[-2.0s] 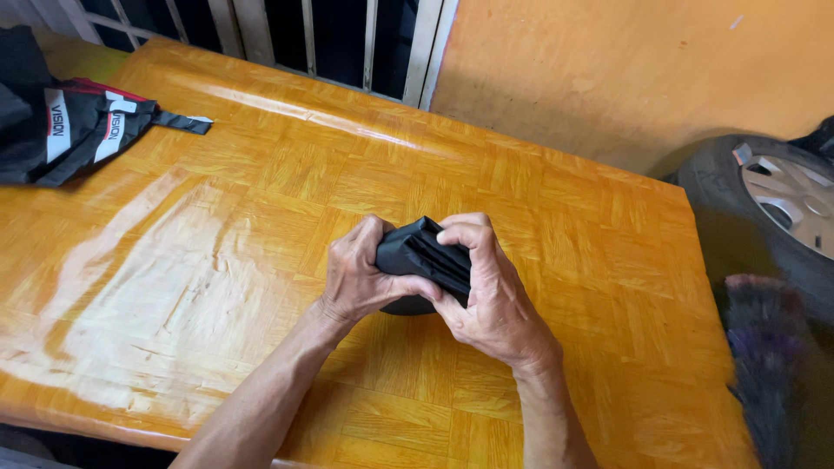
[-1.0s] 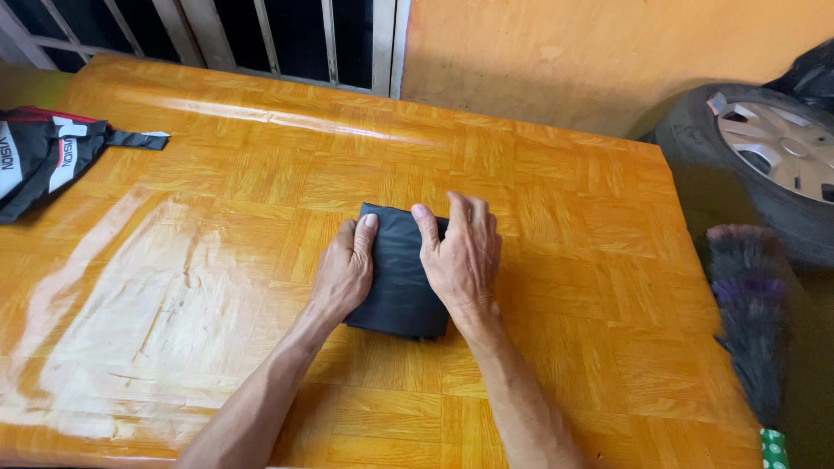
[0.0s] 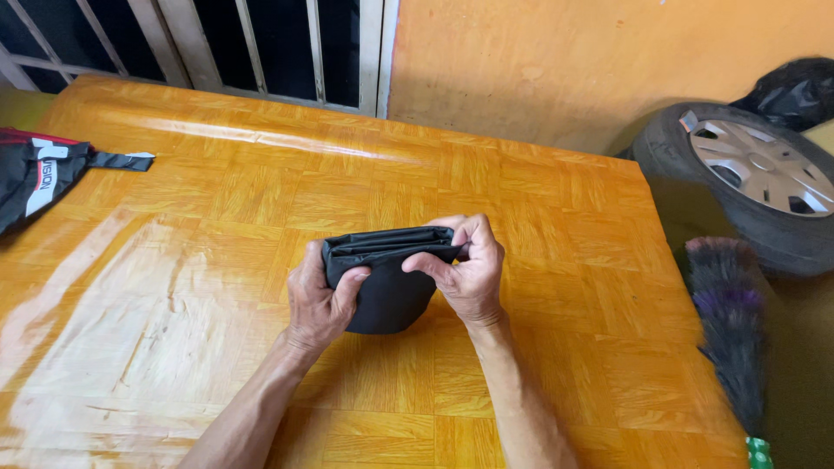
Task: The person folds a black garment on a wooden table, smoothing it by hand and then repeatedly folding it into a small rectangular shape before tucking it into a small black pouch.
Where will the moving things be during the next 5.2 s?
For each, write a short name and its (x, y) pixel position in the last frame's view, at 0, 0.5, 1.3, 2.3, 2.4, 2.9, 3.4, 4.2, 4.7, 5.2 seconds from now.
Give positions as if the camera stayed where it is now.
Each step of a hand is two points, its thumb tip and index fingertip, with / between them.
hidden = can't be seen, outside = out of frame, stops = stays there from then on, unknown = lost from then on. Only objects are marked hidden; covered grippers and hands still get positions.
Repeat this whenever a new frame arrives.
folded black garment: (388, 276) (390, 287) (394, 263) (403, 277) (399, 274) (393, 272) (355, 251) (212, 258) (218, 257) (285, 281)
black pouch with red zipper: (36, 185) (36, 185) (36, 185) (36, 185) (36, 185) (36, 185) (36, 185) (36, 185) (41, 243) (56, 300)
left hand: (365, 267)/(339, 263) (361, 243)/(366, 223) (358, 230)/(353, 203) (409, 253)/(388, 217) (412, 256)/(399, 227) (405, 258)/(387, 226) (352, 241)/(332, 207) (119, 210)/(115, 206) (7, 261)/(13, 289) (41, 346)/(43, 334)
right hand: (408, 255)/(456, 244) (387, 235)/(413, 216) (359, 317)/(376, 255) (414, 219)/(427, 250) (409, 219)/(424, 250) (413, 215)/(426, 244) (364, 196)/(386, 221) (196, 196)/(247, 215) (201, 197)/(252, 213) (259, 222)/(302, 241)

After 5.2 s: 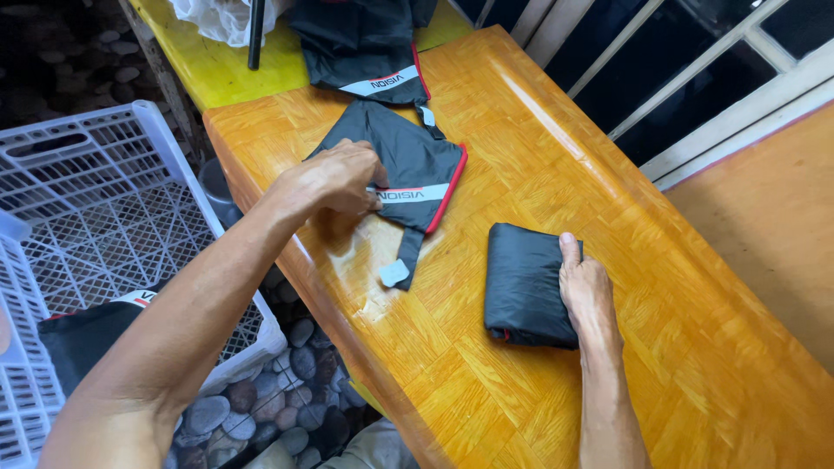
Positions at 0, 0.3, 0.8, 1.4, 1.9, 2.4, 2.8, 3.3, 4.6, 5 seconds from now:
folded black garment: (530, 287) (529, 289) (601, 374) (720, 468) outside outside outside outside (691, 457) (674, 449)
black pouch with red zipper: (387, 167) (379, 162) (508, 256) (572, 309) (633, 330) (667, 320) (681, 323) (779, 353) (763, 406) (735, 405)
left hand: (382, 197)/(385, 190) (473, 202)/(448, 184) (591, 288)/(598, 270) (668, 348)/(684, 349) (733, 385)/(739, 392) (751, 392)/(762, 409) (745, 413)/(777, 429) (831, 450)/outside (733, 466)/(767, 390) (707, 444)/(735, 393)
right hand: (567, 235)/(564, 267) (573, 240)/(566, 275) (663, 330)/(645, 359) (797, 428)/(766, 452) (759, 424)/(798, 447) (695, 411)/(774, 422) (710, 421)/(749, 431) (775, 432)/(806, 452) outside/(776, 433) (701, 442)/(744, 430)

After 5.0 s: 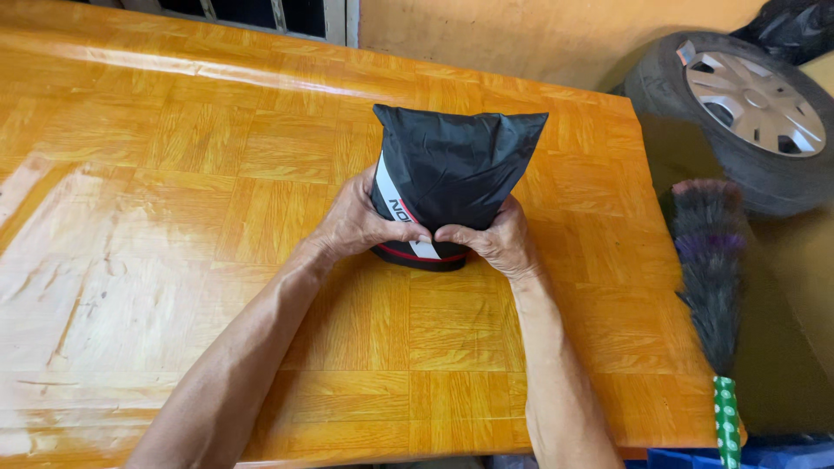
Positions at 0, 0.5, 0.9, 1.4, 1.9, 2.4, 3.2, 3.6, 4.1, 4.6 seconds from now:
black pouch with red zipper: (447, 180) (439, 183) (433, 187) (430, 180) (422, 174) (422, 169) (415, 145) (430, 173) (440, 204) (442, 203)
left hand: (427, 239)/(416, 181) (411, 218)/(401, 187) (419, 179)/(405, 156) (413, 185)/(410, 170) (417, 220)/(403, 154) (406, 217)/(409, 152) (401, 167)/(390, 130) (424, 209)/(421, 201) (463, 254)/(450, 254) (418, 191)/(419, 166)
right hand: (438, 234)/(456, 196) (424, 237)/(444, 197) (436, 194)/(468, 160) (431, 187)/(476, 162) (411, 226)/(450, 155) (440, 202)/(447, 157) (410, 211)/(422, 185) (476, 212)/(490, 178) (445, 171)/(436, 155) (440, 174)/(447, 146)

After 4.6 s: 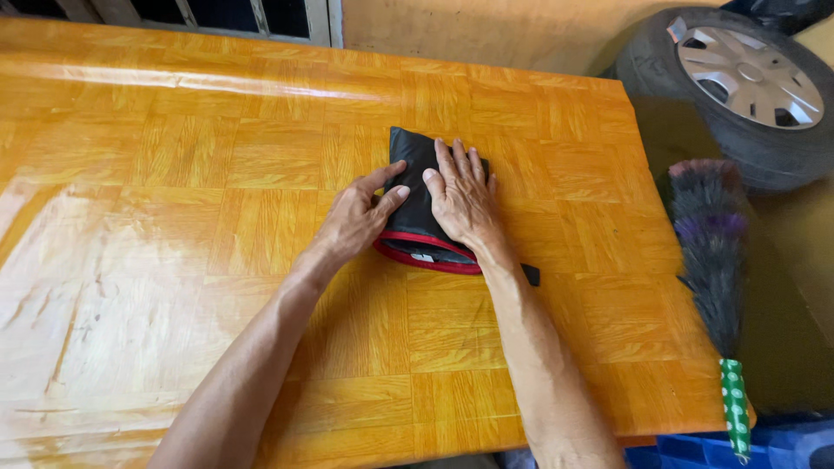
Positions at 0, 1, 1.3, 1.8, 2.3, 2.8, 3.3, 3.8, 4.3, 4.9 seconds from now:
black pouch with red zipper: (433, 202) (419, 217) (416, 213) (400, 215) (415, 216) (417, 218) (409, 221) (412, 218) (421, 206) (392, 218)
left hand: (406, 192)/(405, 166) (405, 176)/(368, 130) (410, 207)/(409, 168) (398, 208)/(384, 168) (407, 184)/(379, 182) (411, 191)/(394, 149) (404, 210)/(402, 170) (419, 204)/(375, 151) (411, 178)/(362, 153) (411, 218)/(407, 172)
right hand: (428, 173)/(433, 143) (443, 148)/(470, 132) (399, 182)/(422, 154) (384, 179)/(394, 156) (435, 150)/(430, 168) (427, 166)/(438, 140) (409, 183)/(419, 153) (422, 177)/(442, 144) (416, 179)/(427, 145) (402, 178)/(415, 147)

